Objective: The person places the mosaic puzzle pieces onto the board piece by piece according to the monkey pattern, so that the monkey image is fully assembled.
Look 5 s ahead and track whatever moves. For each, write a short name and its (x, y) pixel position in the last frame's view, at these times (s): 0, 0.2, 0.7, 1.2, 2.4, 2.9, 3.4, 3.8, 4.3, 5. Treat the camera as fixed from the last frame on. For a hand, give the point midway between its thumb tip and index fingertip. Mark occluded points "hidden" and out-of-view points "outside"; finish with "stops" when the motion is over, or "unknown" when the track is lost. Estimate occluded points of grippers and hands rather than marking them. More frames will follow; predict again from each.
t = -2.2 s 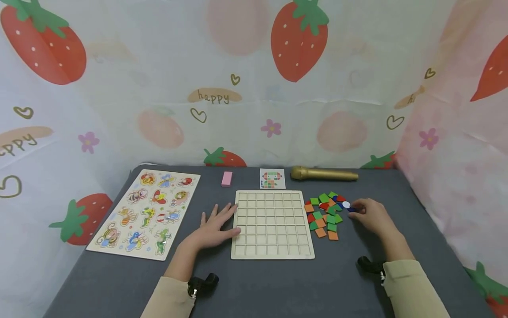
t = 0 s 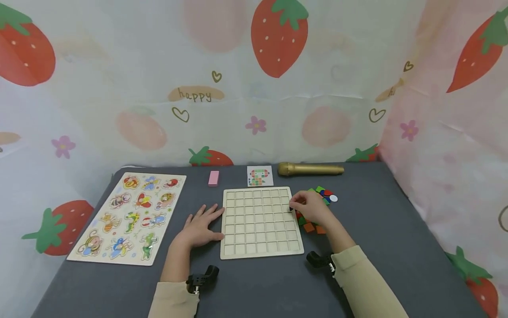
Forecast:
orange square tile: hidden hidden hidden hidden (297, 201) (292, 200) (279, 203) (277, 207) stops
right hand: (285, 201) (281, 200) (277, 202) (281, 198) (292, 198) (288, 195) (277, 199) (273, 202) (273, 200) (293, 196)

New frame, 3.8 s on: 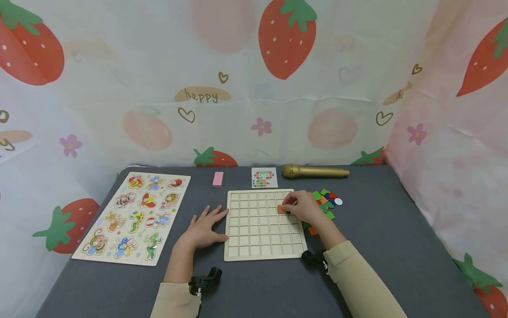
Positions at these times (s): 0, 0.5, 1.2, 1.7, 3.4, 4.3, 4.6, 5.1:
red quarter-circle tile: hidden hidden (301, 204) (301, 203) (282, 198) (280, 202) stops
right hand: (277, 204) (278, 202) (297, 198) (294, 199) (277, 196) (275, 198) (280, 196) (294, 206)

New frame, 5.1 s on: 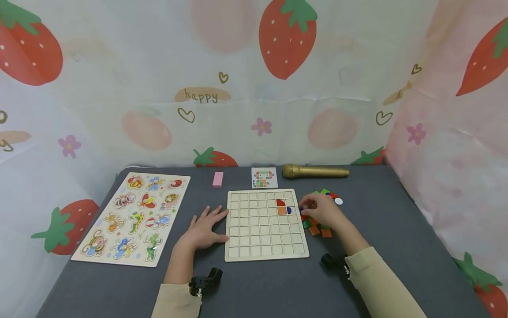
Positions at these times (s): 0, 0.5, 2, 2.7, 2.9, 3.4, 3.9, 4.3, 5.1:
red quarter-circle tile: (304, 217) (304, 215) (308, 208) (287, 216) (284, 217) stops
right hand: (294, 206) (296, 212) (297, 203) (284, 209) (280, 210) (278, 211) (279, 212) (287, 207) (307, 211)

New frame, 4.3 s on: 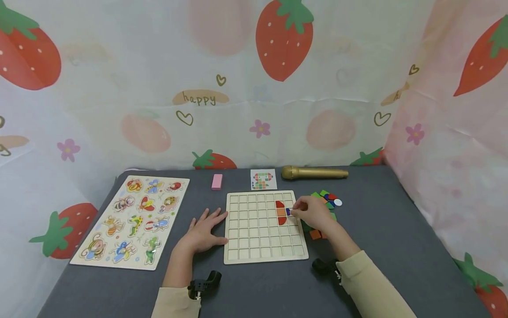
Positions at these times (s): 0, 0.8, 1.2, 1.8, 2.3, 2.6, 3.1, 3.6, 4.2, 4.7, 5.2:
dark green square tile: hidden (314, 214) (314, 214) (313, 214) (311, 212) (305, 204) (289, 209) (275, 216) (272, 222) stops
right hand: (287, 208) (306, 213) (315, 206) (307, 210) (307, 204) (301, 200) (285, 203) (272, 211) (268, 215) (271, 212) (292, 203)

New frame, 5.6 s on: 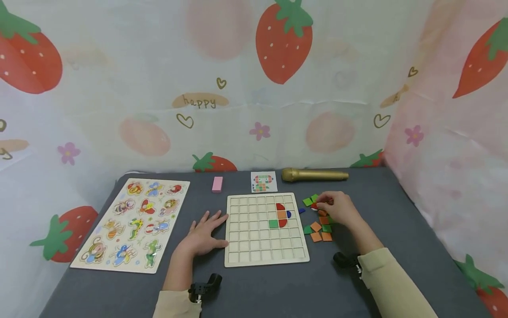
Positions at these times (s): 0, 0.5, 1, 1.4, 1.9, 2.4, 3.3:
round white eye tile: (339, 204) (339, 204) (339, 204) (338, 202) (324, 196) (302, 198) (274, 213)
right hand: (309, 200) (327, 199) (330, 202) (330, 199) (318, 192) (297, 195) (270, 206)

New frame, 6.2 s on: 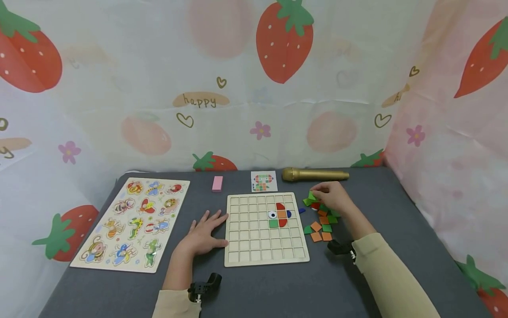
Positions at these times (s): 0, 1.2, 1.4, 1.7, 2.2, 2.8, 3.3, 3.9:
light green square tile: (312, 194) (271, 206) stops
right hand: (305, 189) (268, 199) (267, 200) (268, 201) (280, 193) (297, 190) (307, 193) (307, 189)

